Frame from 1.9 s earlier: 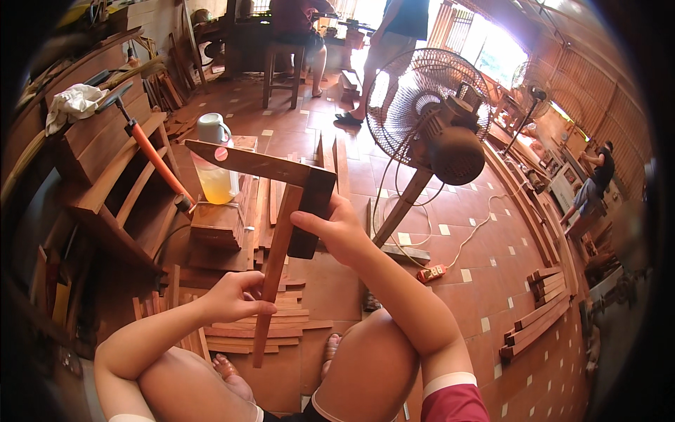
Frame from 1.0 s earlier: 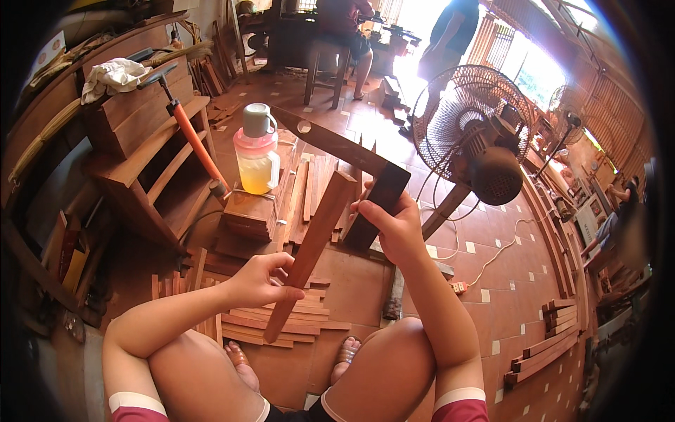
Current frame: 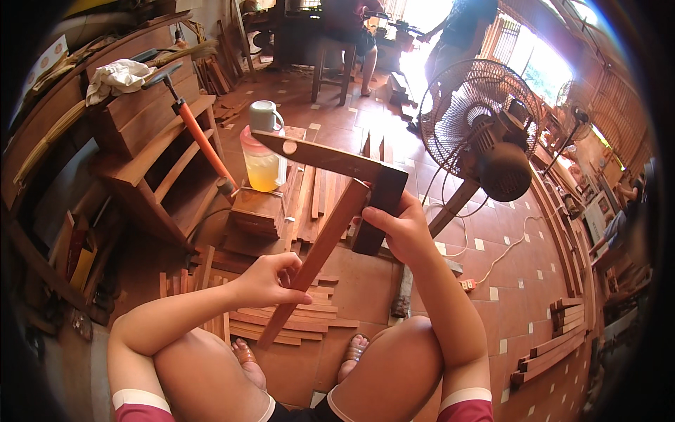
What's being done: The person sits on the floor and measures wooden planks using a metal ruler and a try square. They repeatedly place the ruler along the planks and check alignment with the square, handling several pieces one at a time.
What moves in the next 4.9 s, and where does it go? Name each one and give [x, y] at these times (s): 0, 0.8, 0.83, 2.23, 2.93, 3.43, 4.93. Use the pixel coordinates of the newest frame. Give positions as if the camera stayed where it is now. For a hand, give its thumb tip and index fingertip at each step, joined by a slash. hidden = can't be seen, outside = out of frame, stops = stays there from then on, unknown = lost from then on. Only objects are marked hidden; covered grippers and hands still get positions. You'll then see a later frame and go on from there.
try square with dark handle: [348, 165] [337, 225] [337, 226] [335, 226] [334, 228] [336, 228] [341, 201]
narrow reddish wooden plank: [314, 261] [272, 264] [273, 265] [276, 263] [276, 263] [276, 262] [275, 257]
left hand: [311, 301]/[302, 280] [254, 286]/[255, 269] [255, 286]/[255, 268] [257, 284]/[259, 268] [257, 285]/[257, 268] [257, 285]/[256, 268] [259, 279]/[261, 264]
right hand: [365, 213]/[365, 191] [359, 248]/[355, 225] [359, 248]/[355, 225] [359, 249]/[354, 222] [361, 251]/[354, 225] [359, 252]/[353, 224] [361, 232]/[360, 207]

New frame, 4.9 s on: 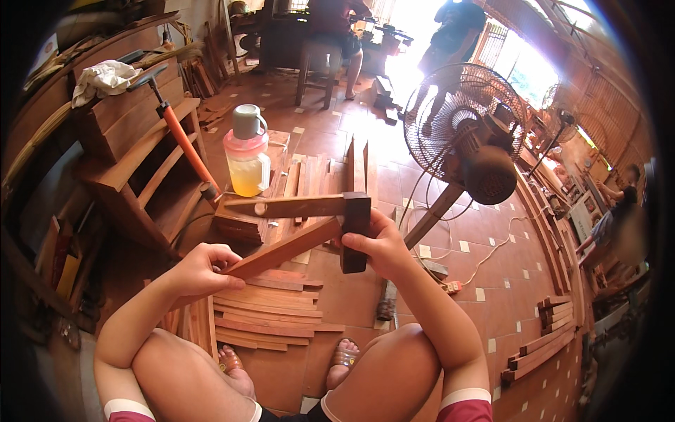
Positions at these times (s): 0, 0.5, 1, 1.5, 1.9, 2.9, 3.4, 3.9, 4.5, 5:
try square with dark handle: [325, 206] [333, 158] [334, 162] [338, 163] [337, 165] [394, 336] [386, 385] [392, 392] stops
narrow reddish wooden plank: [259, 263] [279, 249] [279, 250] [280, 250] [282, 252] [226, 236] [252, 238] [253, 245] [258, 248] [259, 251]
long metal ruler: [398, 322] [398, 322] [398, 322] [398, 322] [398, 322] [398, 322] [398, 322] [405, 356] stops
left hand: [244, 286]/[246, 271] [269, 281]/[269, 265] [270, 281]/[269, 264] [270, 283]/[269, 265] [273, 284]/[272, 265] [233, 258]/[230, 250] [256, 260]/[252, 251] [255, 269]/[252, 258] [260, 272]/[257, 261] [261, 273]/[258, 262]
right hand: [345, 238]/[344, 213] [338, 211]/[343, 193] [338, 215]/[339, 196] [341, 219]/[341, 198] [341, 218]/[340, 198] [385, 353]/[391, 350] [376, 392]/[380, 400] [398, 384]/[402, 384] stops

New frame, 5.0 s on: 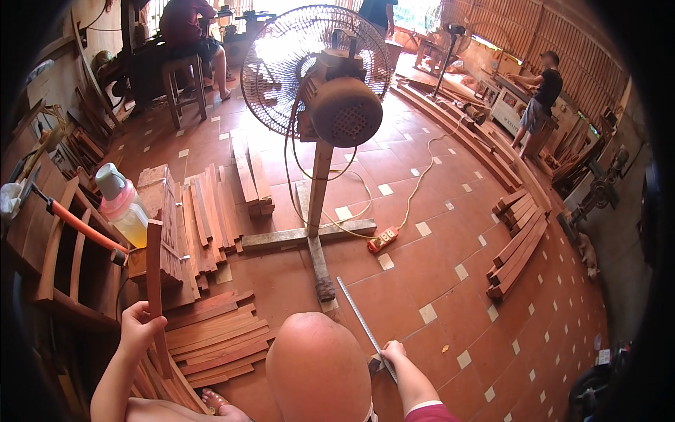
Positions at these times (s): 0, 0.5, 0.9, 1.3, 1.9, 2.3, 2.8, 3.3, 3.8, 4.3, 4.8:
narrow reddish wooden plank: [155, 300] [154, 299] [154, 299] [153, 299] [153, 300] [153, 299] [152, 300] [142, 298] [122, 297] [134, 293] [141, 290]
long metal ruler: [367, 329] [368, 329] [367, 327] [368, 328] [370, 329] [370, 328] [361, 318] [305, 255] [212, 145] [202, 215] [147, 244]
left hand: [166, 319]/[160, 310] [166, 319]/[159, 310] [165, 318]/[159, 310] [164, 319]/[158, 310] [165, 320]/[159, 310] [165, 319]/[159, 310] [162, 318]/[157, 309] [153, 312]/[150, 306] [126, 296]/[129, 297] [141, 292]/[146, 282] [150, 301]/[152, 285]
right hand: [382, 353]/[383, 351] [380, 352]/[382, 351] [386, 351]/[383, 351] [388, 353]/[386, 353] [388, 353]/[386, 353] [388, 353]/[386, 352] [380, 343]/[381, 343] [356, 291]/[358, 291] [229, 201]/[232, 197] [201, 236]/[204, 238] [191, 291]/[197, 290]

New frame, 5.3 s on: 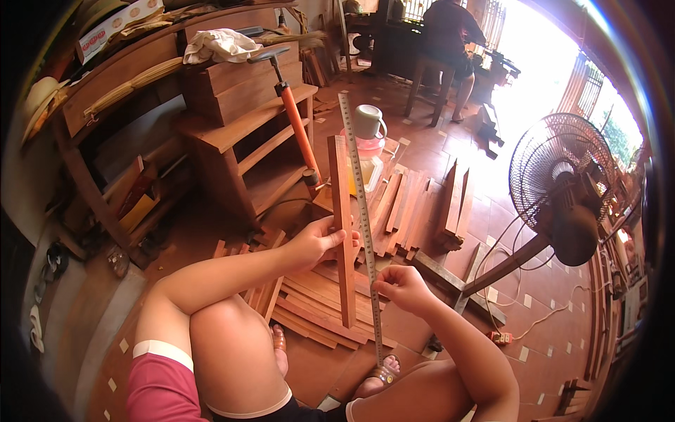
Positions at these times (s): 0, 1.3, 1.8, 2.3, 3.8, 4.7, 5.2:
long metal ruler: [365, 222] [345, 243] [344, 245] [342, 245] [351, 251] [352, 249] [350, 245]
left hand: [345, 231]/[353, 221] [349, 246]/[355, 228] [348, 229]/[352, 229] [345, 226]/[351, 226] [328, 209]/[333, 210] [328, 219]/[332, 221] [327, 219]/[330, 220]
right hand: [373, 285]/[377, 286] [358, 290]/[365, 288] [358, 289]/[364, 289] [356, 292]/[363, 291] [375, 281]/[372, 274] stops

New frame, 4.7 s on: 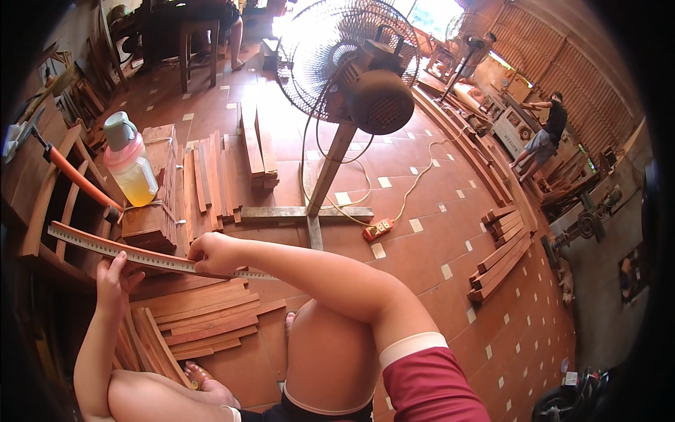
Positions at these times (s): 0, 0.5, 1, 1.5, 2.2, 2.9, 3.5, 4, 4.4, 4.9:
narrow reddish wooden plank: [139, 253] [134, 253] [140, 253] [139, 252] [130, 225] [133, 222] stops
long metal ruler: [158, 262] [154, 260] [159, 263] [159, 262] [163, 216] [173, 211] [179, 211] stops
left hand: [121, 252]/[127, 250] [120, 252]/[125, 251] [122, 254]/[126, 252] [121, 252]/[125, 251] [87, 240]/[95, 237] [100, 237]/[111, 231] [103, 235]/[113, 230] [100, 235]/[111, 227] [102, 237]/[111, 231] [100, 237]/[113, 234]
right hand: [199, 269]/[194, 262] [199, 270]/[194, 264] [201, 272]/[196, 265] [199, 267]/[194, 258] [164, 263]/[168, 258] [168, 226]/[175, 242] [180, 219]/[181, 230] [183, 212]/[180, 222] stops

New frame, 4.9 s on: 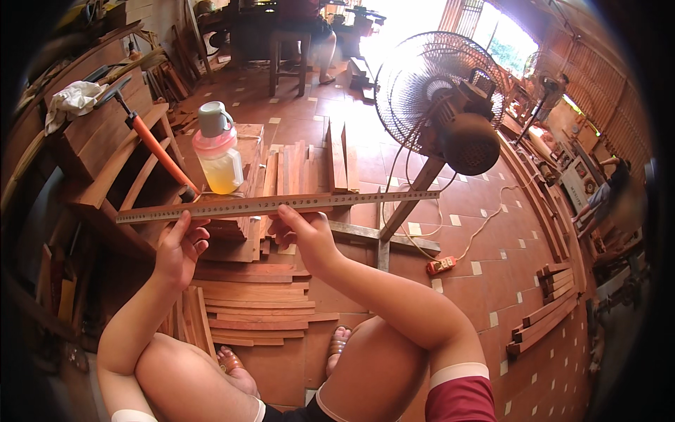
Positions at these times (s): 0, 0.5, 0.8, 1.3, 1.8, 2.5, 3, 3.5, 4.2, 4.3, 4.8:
narrow reddish wooden plank: [226, 206] [225, 205] [225, 205] [196, 212] [207, 211] [235, 246] [229, 243] [221, 241] [188, 265] [196, 260] [198, 254]
long metal ruler: [277, 206] [273, 204] [273, 204] [233, 216] [235, 216] [242, 248] [243, 247] [266, 221] [257, 254] [261, 268] [268, 278]
left hand: [183, 212]/[196, 212] [186, 212]/[198, 216] [186, 214]/[198, 216] [183, 215]/[191, 217] [181, 216]/[187, 216] [250, 266]/[249, 257] [247, 264]/[247, 257] [223, 250]/[231, 241] [181, 219]/[204, 233] [186, 220]/[214, 229] [191, 223]/[220, 232]
right hand: [282, 208]/[272, 218] [292, 204]/[282, 213] [291, 205]/[279, 214] [267, 262]/[268, 265] [261, 277]/[271, 278] [268, 275]/[270, 267] [265, 274]/[269, 270] [287, 254]/[291, 250] [288, 278]/[291, 274] [294, 286]/[296, 281] [302, 294]/[306, 287]

